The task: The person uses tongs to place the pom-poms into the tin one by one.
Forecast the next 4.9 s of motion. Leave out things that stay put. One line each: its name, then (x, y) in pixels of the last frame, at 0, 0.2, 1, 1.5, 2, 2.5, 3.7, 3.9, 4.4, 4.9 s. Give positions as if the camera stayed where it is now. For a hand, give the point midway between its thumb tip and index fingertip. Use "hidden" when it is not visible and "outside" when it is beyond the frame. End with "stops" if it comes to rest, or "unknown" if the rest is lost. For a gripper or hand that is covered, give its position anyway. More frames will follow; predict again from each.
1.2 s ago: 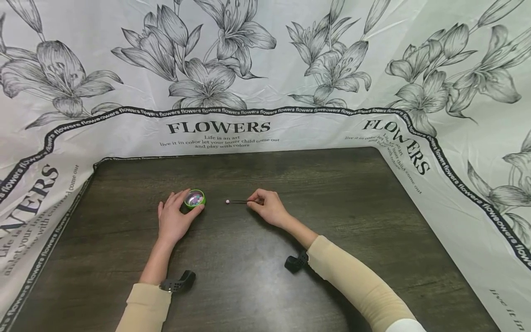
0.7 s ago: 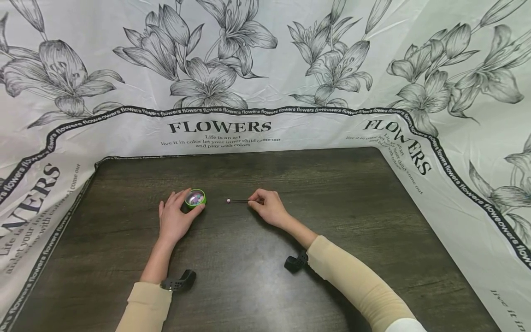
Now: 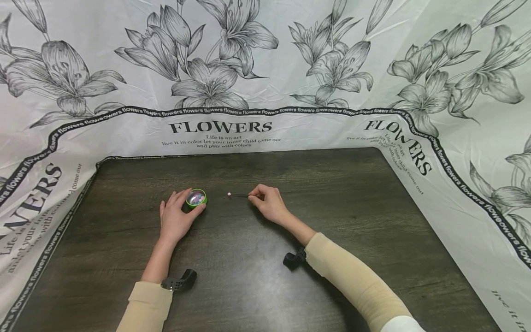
thin black tongs: (243, 196) (242, 190) (224, 187) (214, 195) (212, 198) (216, 197) (272, 190) (277, 190) (286, 193) hidden
small pale pink pom-pom: (229, 194) (228, 188) (209, 186) (199, 196) (198, 199) hidden hidden hidden hidden hidden
right hand: (246, 197) (244, 193) (226, 190) (216, 198) (213, 201) (218, 199) (269, 192) (274, 193) (285, 197) unknown

